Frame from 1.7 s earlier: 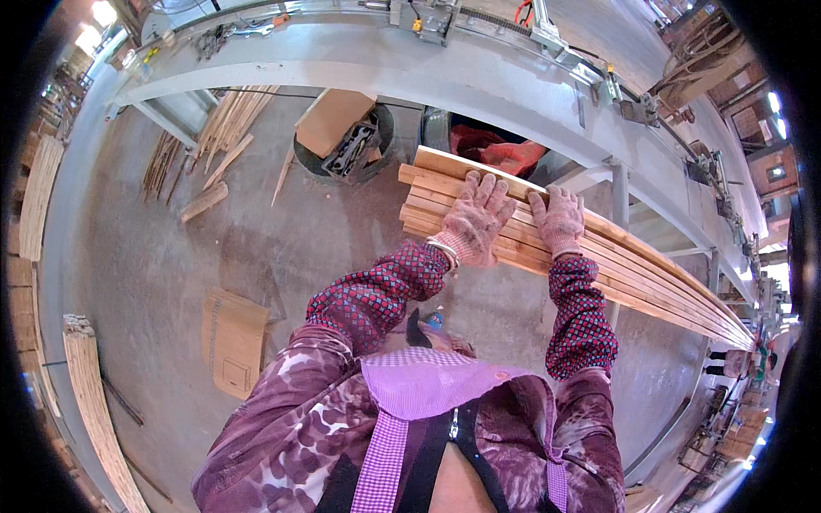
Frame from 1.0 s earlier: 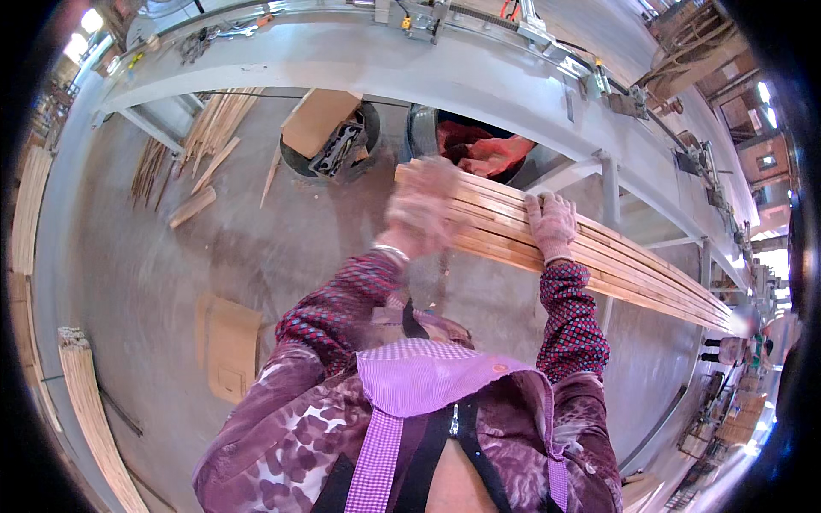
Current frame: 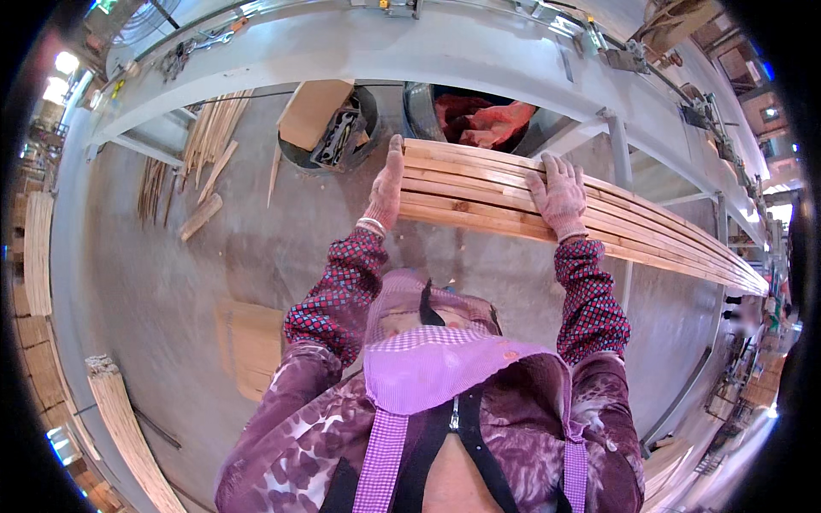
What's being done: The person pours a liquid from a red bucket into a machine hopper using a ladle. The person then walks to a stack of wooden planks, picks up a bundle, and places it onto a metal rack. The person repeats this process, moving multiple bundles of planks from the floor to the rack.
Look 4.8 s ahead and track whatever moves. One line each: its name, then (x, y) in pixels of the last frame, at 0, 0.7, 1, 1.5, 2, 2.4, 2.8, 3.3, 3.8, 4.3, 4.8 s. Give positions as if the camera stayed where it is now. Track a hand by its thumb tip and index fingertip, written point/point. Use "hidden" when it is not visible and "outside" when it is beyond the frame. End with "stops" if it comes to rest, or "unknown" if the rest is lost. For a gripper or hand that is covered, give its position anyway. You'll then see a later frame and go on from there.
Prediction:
bundle of long wooden slats: (564, 208) (616, 219) (640, 237) (648, 230) (647, 233) (637, 226) (619, 221) (612, 220) (607, 216) (589, 211) (578, 208)
long pale wooden slat: hidden hidden hidden hidden hidden (645, 81) (645, 81) (645, 81) (645, 81) (582, 166) (575, 161)
left hand: (393, 149)/(398, 141) (491, 224)/(506, 154) (485, 227)/(507, 166) (484, 226)/(505, 166) (487, 226)/(506, 166) (483, 221)/(503, 165) (489, 225)/(507, 166) (492, 226)/(510, 164) (492, 226)/(510, 164) (498, 229)/(516, 169) (498, 229)/(515, 169)
right hand: (531, 176)/(547, 155) (526, 175)/(542, 159) (520, 178)/(546, 160) (516, 176)/(541, 156) (518, 176)/(543, 159) (519, 175)/(540, 155) (523, 176)/(544, 157) (525, 177)/(545, 156) (526, 175)/(544, 157) (524, 137)/(529, 130) (516, 134)/(535, 141)

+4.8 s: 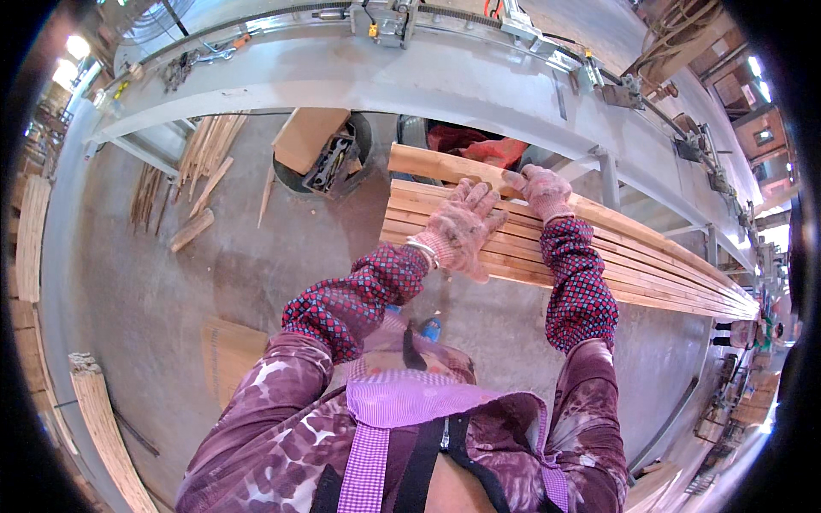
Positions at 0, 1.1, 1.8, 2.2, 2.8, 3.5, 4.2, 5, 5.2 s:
bundle of long wooden slats: (564, 250) (571, 251) (611, 247) (632, 269) (627, 260) (634, 266) (625, 263) (596, 255) (596, 254)
left hand: (482, 271)/(502, 211) (391, 171)/(383, 152) (441, 180)/(426, 138) (497, 211)/(492, 176) (493, 212)/(486, 180) (498, 212)/(490, 179) (497, 212)/(489, 177) (507, 217)/(495, 184) (509, 217)/(496, 184)
right hand: (507, 174)/(525, 180) (518, 194)/(524, 191) (512, 196)/(523, 191) (527, 241)/(549, 222) (526, 240)/(549, 226) (526, 241)/(550, 226) (526, 240)/(549, 223) (531, 244)/(555, 226) (530, 233)/(556, 215)

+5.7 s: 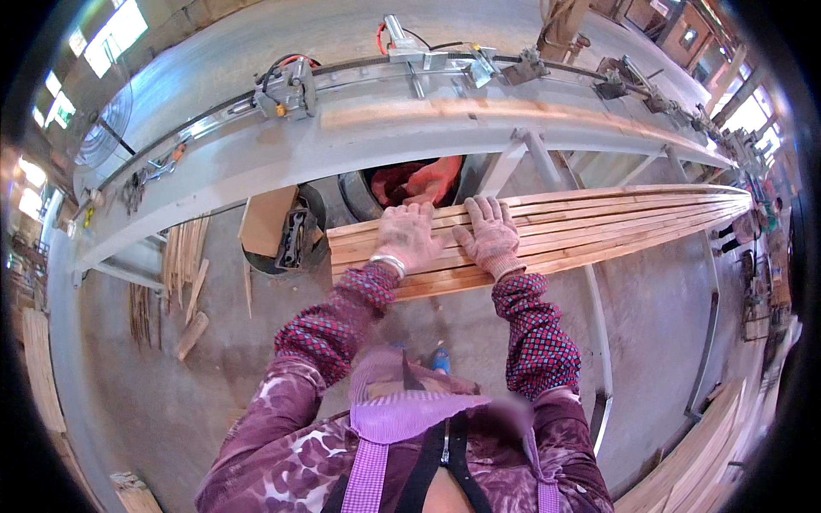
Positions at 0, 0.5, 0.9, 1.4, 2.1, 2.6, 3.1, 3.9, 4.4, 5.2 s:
bundle of long wooden slats: (539, 232) (517, 239) (504, 241) (502, 235) (506, 237) (545, 225) (577, 226) stops
long pale wooden slat: (526, 112) (515, 183) (498, 192) (499, 193) hidden hidden hidden hidden hidden hidden
left hand: (448, 231)/(426, 209) (381, 198)/(373, 197) (382, 216)/(370, 210) (347, 190)/(361, 212) (340, 187)/(361, 203) (413, 217)/(390, 206) (417, 219)/(395, 203) stops
right hand: (457, 229)/(473, 198) (459, 229)/(475, 201) (462, 227)/(476, 198) (465, 225)/(476, 202) (470, 219)/(479, 202) (466, 224)/(470, 216) stops

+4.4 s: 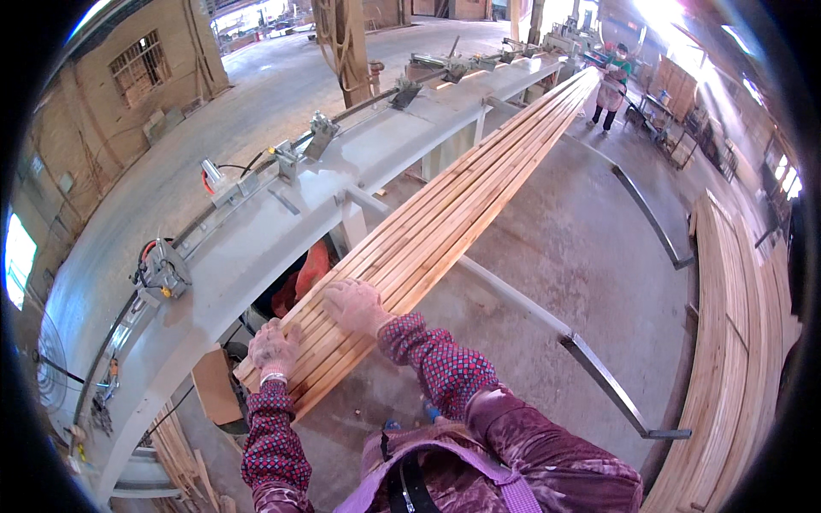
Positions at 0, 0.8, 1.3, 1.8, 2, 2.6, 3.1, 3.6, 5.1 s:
bundle of long wooden slats: (426, 231) (422, 236) (403, 256) (390, 268) (391, 270) (383, 279) (373, 291) (390, 264) (464, 297)
long pale wooden slat: hidden (283, 178) (283, 178) (283, 178) (283, 178) (283, 178) (283, 283) (303, 243) hidden
left hand: (297, 326)/(276, 324) (298, 327)/(279, 324) (300, 325)/(281, 323) (303, 324)/(283, 323) (304, 324)/(283, 324) (257, 308)/(242, 301) (262, 338)/(259, 341) (258, 335)/(256, 335) (351, 344)/(381, 364)
right hand: (327, 307)/(329, 296) (329, 306)/(330, 294) (332, 301)/(332, 290) (330, 310)/(329, 277) (326, 309)/(325, 275) (329, 307)/(326, 273) (331, 302)/(330, 272) (333, 296)/(334, 276) (396, 427)/(411, 413)

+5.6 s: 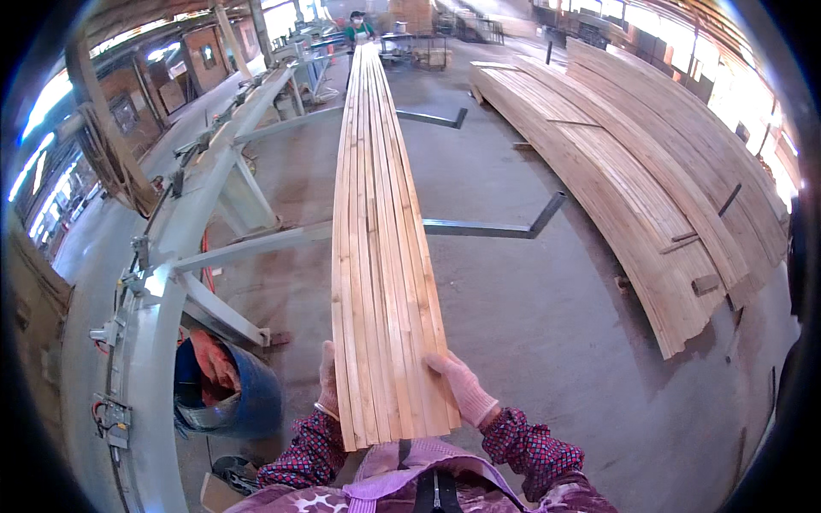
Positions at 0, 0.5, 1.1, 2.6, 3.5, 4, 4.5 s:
bundle of long wooden slats: (381, 250) (510, 233) (600, 226) (627, 219) (661, 230) (658, 239) (641, 245)
left hand: (324, 342)/(363, 336) (491, 292)/(510, 292) (625, 268)/(620, 271) (659, 267)/(653, 284) (684, 324)/(664, 318) (663, 327)/(650, 331) (614, 331)/(620, 342)
right hand: (431, 355)/(421, 350) (576, 306)/(558, 313) (647, 296)/(631, 302) (655, 320)/(636, 331) (661, 350)/(646, 358) (668, 366)/(653, 374) (653, 393)/(651, 391)

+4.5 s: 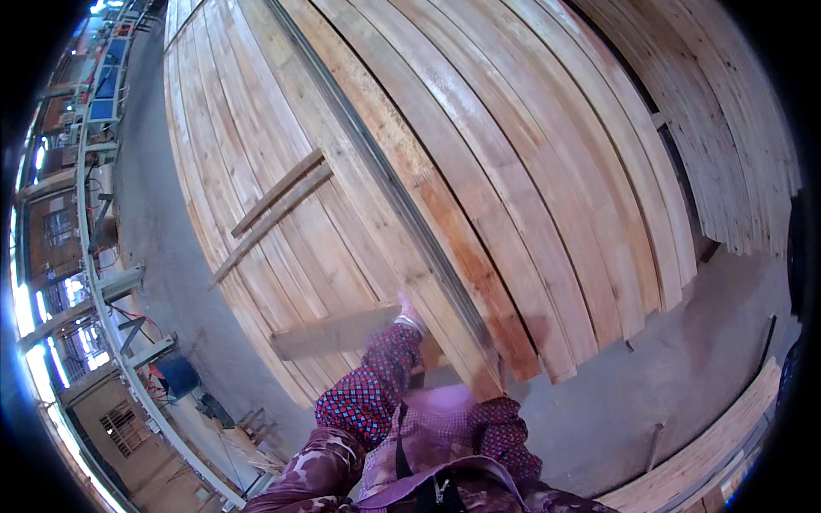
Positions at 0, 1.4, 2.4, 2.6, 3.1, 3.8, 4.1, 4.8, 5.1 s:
bundle of long wooden slats: (366, 186) (344, 152) stops
long thin wooden spacer stick: (276, 215) (276, 215) (276, 215) (276, 215) (300, 235) (295, 224) (285, 216) stops
left hand: (404, 272)/(432, 267) (439, 333)/(448, 319) (245, 329)/(234, 316) (236, 295)/(224, 280) (246, 290)/(247, 285) (242, 282)/(239, 271) (232, 277)/(228, 266) (226, 279)/(223, 268) (224, 281)/(220, 269)
right hand: (466, 352)/(478, 335) (521, 358)/(514, 362) (416, 383)/(420, 384) (427, 402)/(427, 402) (336, 433)/(340, 429) (335, 426)/(337, 425) (381, 388)/(383, 382) (512, 250)/(521, 252) (508, 244)/(514, 246)

